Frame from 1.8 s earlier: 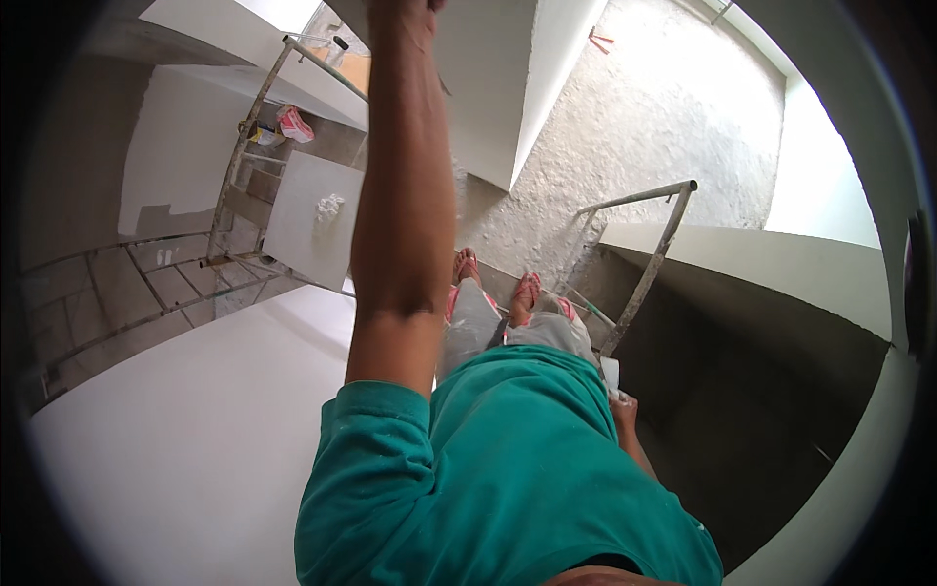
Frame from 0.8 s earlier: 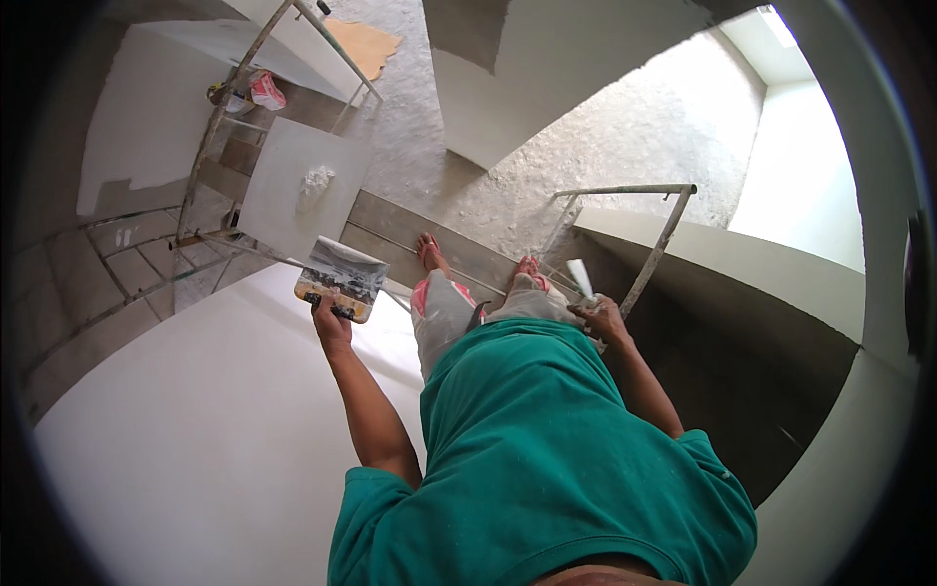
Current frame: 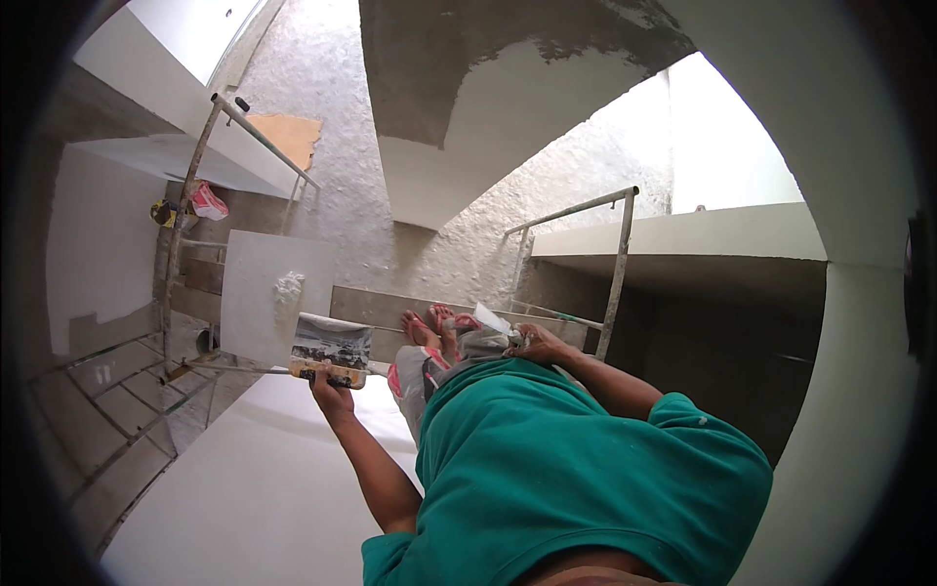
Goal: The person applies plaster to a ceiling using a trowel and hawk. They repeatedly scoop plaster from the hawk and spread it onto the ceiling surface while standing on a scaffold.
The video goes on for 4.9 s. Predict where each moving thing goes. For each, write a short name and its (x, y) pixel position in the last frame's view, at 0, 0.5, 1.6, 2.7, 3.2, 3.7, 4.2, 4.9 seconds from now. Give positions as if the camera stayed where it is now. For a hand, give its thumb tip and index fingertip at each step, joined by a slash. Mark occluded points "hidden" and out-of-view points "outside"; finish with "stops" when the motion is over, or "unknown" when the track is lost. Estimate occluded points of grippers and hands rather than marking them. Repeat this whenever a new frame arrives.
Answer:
wide plaster scraper with orange and black grip: (331, 350) (356, 313) (284, 302) (325, 401) (314, 366) (287, 331) (296, 333) (305, 334)
small triangular metal putty knife: (495, 322) (489, 282) (513, 286) (533, 357) (472, 339) (384, 270) (368, 261) (374, 262)
left hand: (327, 366)/(317, 350) (368, 332)/(338, 313) (277, 317)/(274, 313) (330, 403)/(323, 401) (312, 379)/(311, 369) (289, 338)/(290, 326) (290, 341)/(291, 331) (314, 334)/(306, 326)
right hand: (507, 353)/(512, 343) (507, 314)/(514, 293) (514, 327)/(533, 309) (538, 383)/(544, 369) (480, 357)/(477, 346) (394, 284)/(392, 279) (376, 273)/(377, 269) (381, 274)/(384, 270)

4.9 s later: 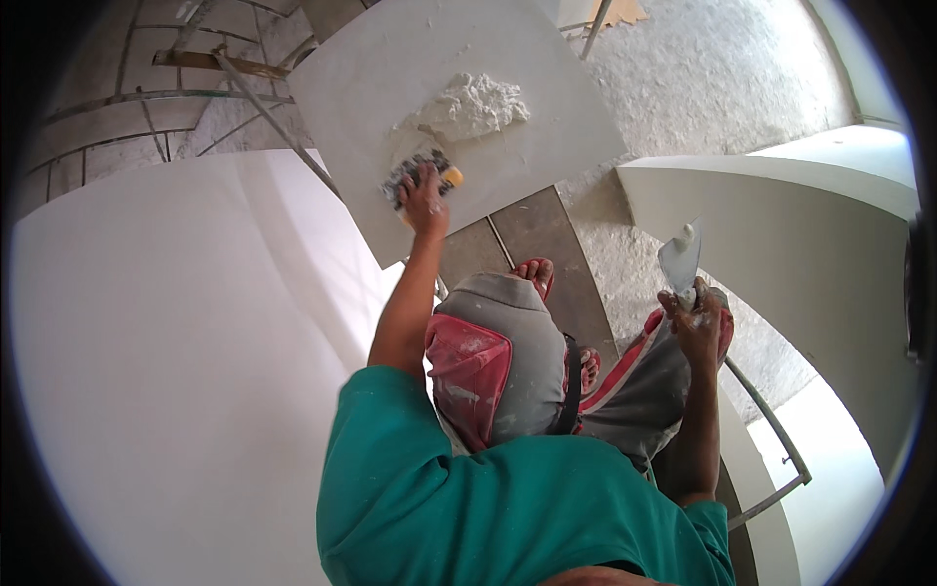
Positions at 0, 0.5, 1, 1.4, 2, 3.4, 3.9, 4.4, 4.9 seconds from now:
wide plaster scraper with orange and black grip: (422, 176) (458, 204) (428, 160) (459, 190) (393, 137) (446, 160) (466, 196) (378, 149) (428, 174)
small triangular metal putty knife: (681, 264) (676, 269) (677, 279) (676, 279) (677, 284) (671, 282) (672, 274) (680, 274) (648, 239)
left hand: (433, 190)/(435, 168) (439, 210)/(442, 198) (413, 168)/(417, 157) (461, 207)/(465, 184) (390, 153)/(393, 146) (423, 170)/(426, 158) (453, 211)/(455, 190) (380, 167)/(381, 160) (421, 197)/(418, 181)
right hand: (667, 294)/(676, 294) (660, 305)/(671, 306) (665, 313)/(672, 310) (668, 313)/(673, 307) (664, 317)/(671, 315) (661, 318)/(670, 313) (663, 307)/(670, 307) (667, 305)/(677, 307) (642, 275)/(654, 271)

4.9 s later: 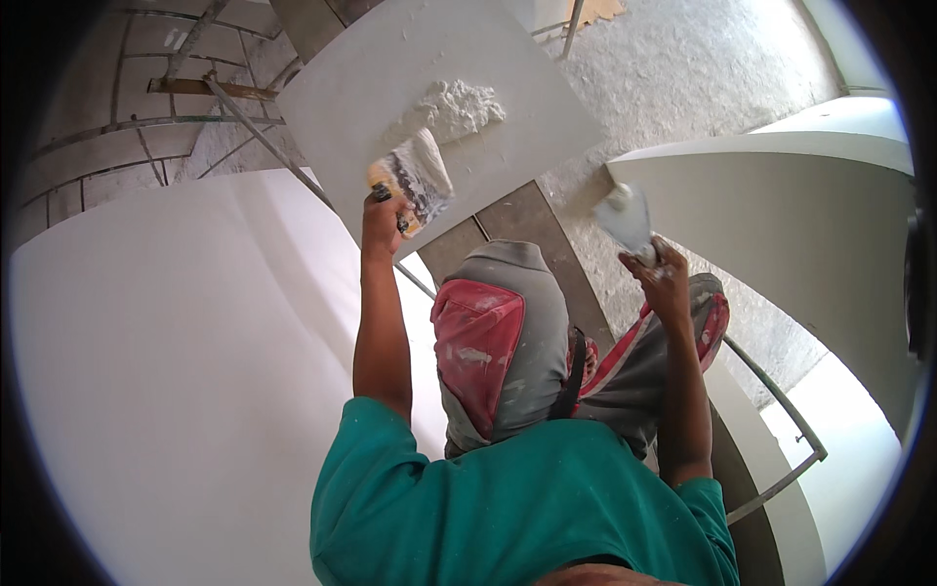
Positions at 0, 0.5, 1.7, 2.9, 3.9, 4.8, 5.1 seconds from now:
wide plaster scraper with orange and black grip: (411, 182) (472, 167) (367, 196) (490, 164) hidden hidden hidden
small triangular metal putty knife: (627, 221) (561, 133) (700, 269) (618, 141) hidden hidden hidden
left hand: (406, 204)/(402, 189) (487, 195)/(491, 138) (358, 213)/(370, 192) (491, 200)/(503, 136) unknown
right hand: (624, 257)/(636, 252) (587, 190)/(600, 176) (689, 300)/(699, 283) (643, 218)/(659, 197) unknown

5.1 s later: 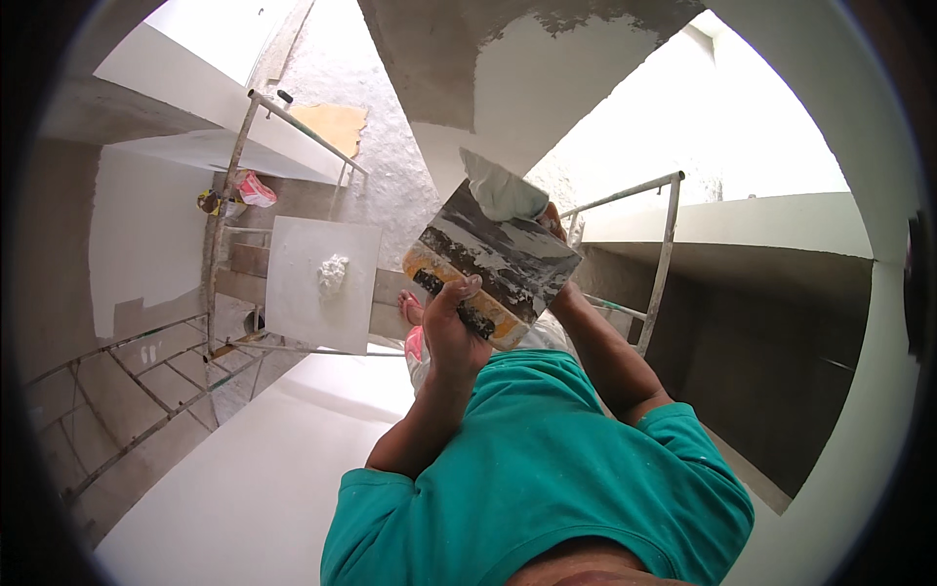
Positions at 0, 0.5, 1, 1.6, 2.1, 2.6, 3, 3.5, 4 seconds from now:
wide plaster scraper with orange and black grip: (490, 264) (467, 227) (412, 149) (466, 167) outside outside outside outside outside
small triangular metal putty knife: (502, 189) (560, 218) (621, 294) (629, 253) (668, 302) (672, 299) (694, 307) (700, 303) (685, 303)
left hand: (465, 284)/(471, 246) (468, 258)/(449, 221) (422, 172)/(392, 146) (481, 192)/(447, 158) (363, 6)/(344, 3) outside outside (486, 23)/(460, 22) outside
right hand: (503, 233)/(515, 217) (572, 253)/(579, 239) (608, 322)/(616, 322) (639, 292)/(639, 277) (669, 330)/(671, 332) (675, 329)/(676, 330) (696, 333)/(696, 337) (701, 331)/(701, 332) (689, 332)/(689, 334)

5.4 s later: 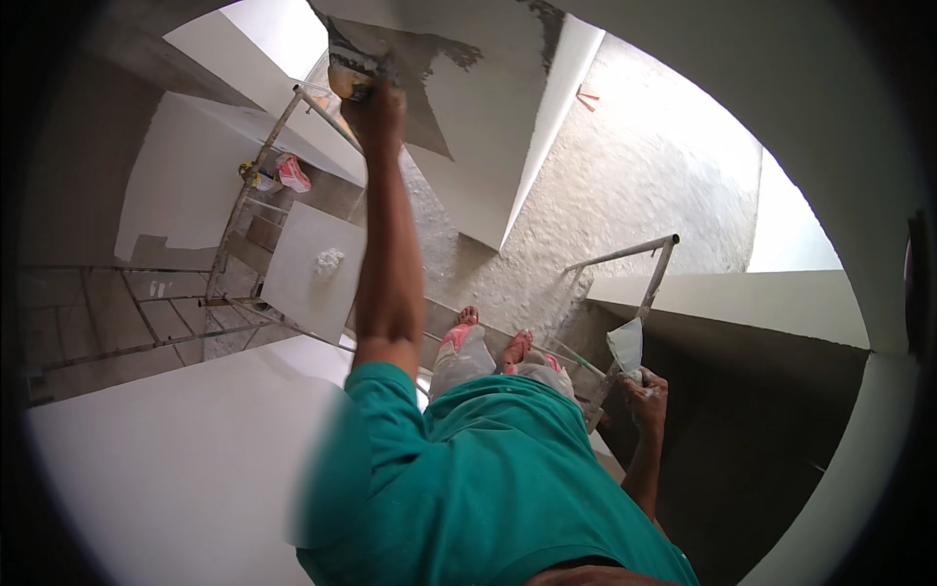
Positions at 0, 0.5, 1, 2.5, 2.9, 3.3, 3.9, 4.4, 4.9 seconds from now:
wide plaster scraper with orange and black grip: (359, 67) (306, 16) (382, 12) (518, 284) (504, 289) (438, 156) (369, 3) (584, 67) (335, 43)
small triangular metal putty knife: (627, 347) (586, 341) (604, 342) (583, 276) (560, 237) (589, 263) (628, 364) (643, 368) (642, 370)
left hand: (390, 80)/(378, 76) (329, 24)/(317, 23) (409, 26)/(396, 23) (502, 308)/(525, 275) (491, 305)/(486, 275) (438, 184)/(430, 164) (398, 13)/(387, 16) (590, 98)/(566, 60) (362, 63)/(353, 64)
right hand: (624, 380)/(625, 381) (582, 375)/(584, 376) (603, 375)/(605, 378) (598, 324)/(609, 290) (576, 295)/(579, 251) (594, 299)/(601, 272) (620, 392)/(626, 384) (634, 396)/(639, 394) (633, 396)/(638, 396)

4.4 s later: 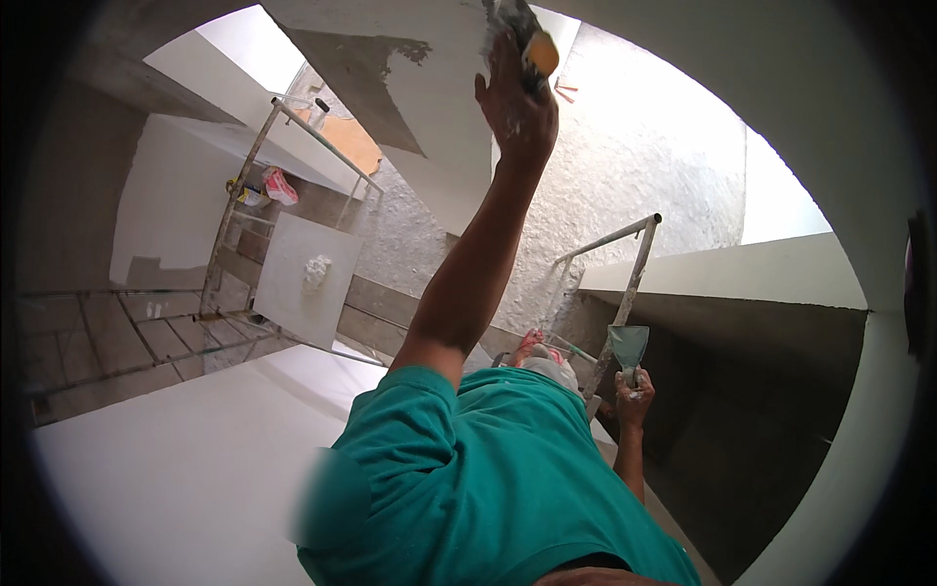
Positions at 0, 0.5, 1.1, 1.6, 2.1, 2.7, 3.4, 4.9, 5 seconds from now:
wide plaster scraper with orange and black grip: (526, 44) (301, 49) (347, 18) (281, 49) (347, 28) (537, 74) (527, 283) (539, 222) (540, 261)
small triangular metal putty knife: (628, 347) (627, 349) (625, 362) (624, 360) (624, 370) (643, 362) (577, 254) (610, 286) (602, 279)
left hand: (535, 73)/(506, 40) (327, 66)/(319, 68) (365, 30)/(350, 21) (306, 60)/(300, 59) (371, 41)/(361, 40) (554, 105)/(515, 71) (514, 299)/(528, 257) (539, 249)/(540, 218) (551, 273)/(558, 240)
right hand: (621, 377)/(626, 374) (620, 377)/(625, 376) (616, 390)/(622, 390) (617, 388)/(623, 385) (617, 397)/(622, 394) (636, 387)/(640, 387) (597, 298)/(604, 271) (614, 334)/(622, 307) (611, 329)/(623, 297)

